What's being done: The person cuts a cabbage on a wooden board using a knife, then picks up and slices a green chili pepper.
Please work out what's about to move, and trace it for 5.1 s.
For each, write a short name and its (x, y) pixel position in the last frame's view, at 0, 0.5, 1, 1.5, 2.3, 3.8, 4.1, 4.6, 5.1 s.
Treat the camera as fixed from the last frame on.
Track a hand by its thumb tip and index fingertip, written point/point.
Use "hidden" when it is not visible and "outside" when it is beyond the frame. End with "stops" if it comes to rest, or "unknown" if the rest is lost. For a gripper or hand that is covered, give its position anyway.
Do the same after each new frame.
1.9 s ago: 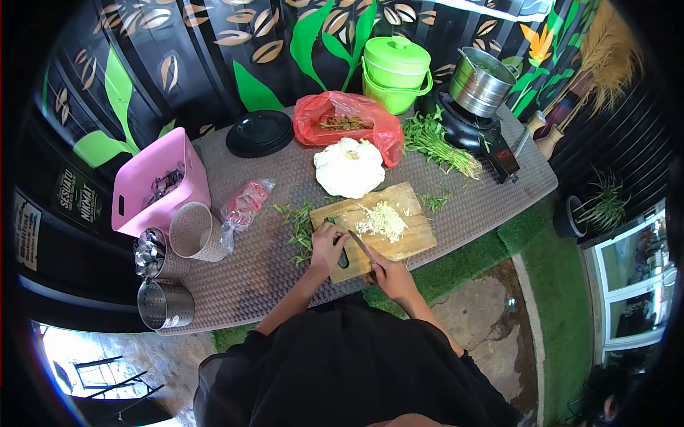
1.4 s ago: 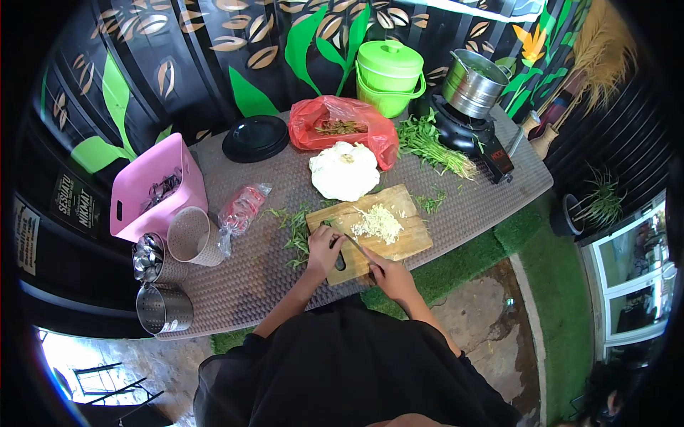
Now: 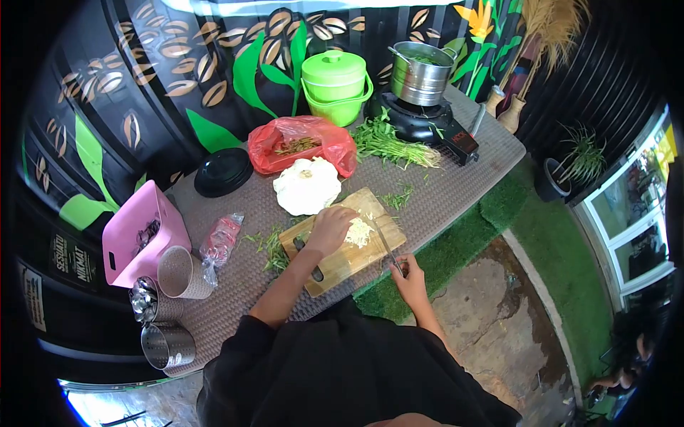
kitchen knife: (387, 248) (388, 252) (387, 248) (357, 256) (346, 240) (354, 237) stops
bunch of cabbage strips: hidden hidden (352, 207) (346, 201) (339, 204) (323, 239) stops
left hand: (350, 226)/(357, 216) (354, 220)/(354, 219) (351, 207)/(352, 205) (343, 195)/(344, 192) (335, 201)/(338, 198) (316, 234)/(314, 227) (318, 241)/(315, 228) (324, 255)/(326, 224) (330, 250)/(328, 239)
right hand: (391, 265)/(398, 260) (391, 269)/(398, 264) (391, 266)/(397, 261) (370, 272)/(374, 264) (355, 253)/(358, 248) (363, 252)/(368, 247) (362, 250)/(367, 245) (363, 254)/(368, 248) (365, 254)/(370, 248)

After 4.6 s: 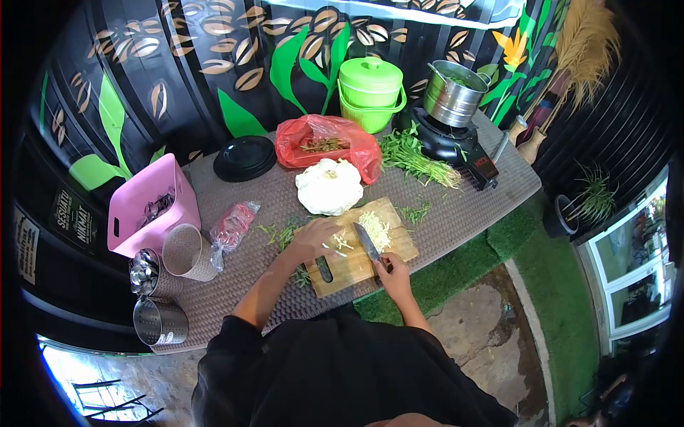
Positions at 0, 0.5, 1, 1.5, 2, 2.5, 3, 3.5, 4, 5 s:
kitchen knife: (369, 244) (371, 245) (372, 240) (340, 227) (341, 227) (338, 232) (353, 232) (371, 241) (369, 249) (362, 253)
left hand: (336, 257)/(343, 227) (344, 253)/(344, 242) (338, 257)/(341, 239) (331, 257)/(328, 247) (333, 255)/(330, 246) (336, 256)/(332, 245) (346, 259)/(333, 241) (347, 259)/(352, 245) (346, 250)/(343, 246) (348, 252)/(346, 246)
right hand: (376, 262)/(381, 257) (378, 263)/(383, 257) (370, 260)/(379, 251) (344, 252)/(349, 239) (345, 252)/(350, 236) (345, 252)/(349, 247) (354, 252)/(360, 246) (371, 259)/(376, 255) (371, 267)/(377, 258) (371, 272)/(367, 252)

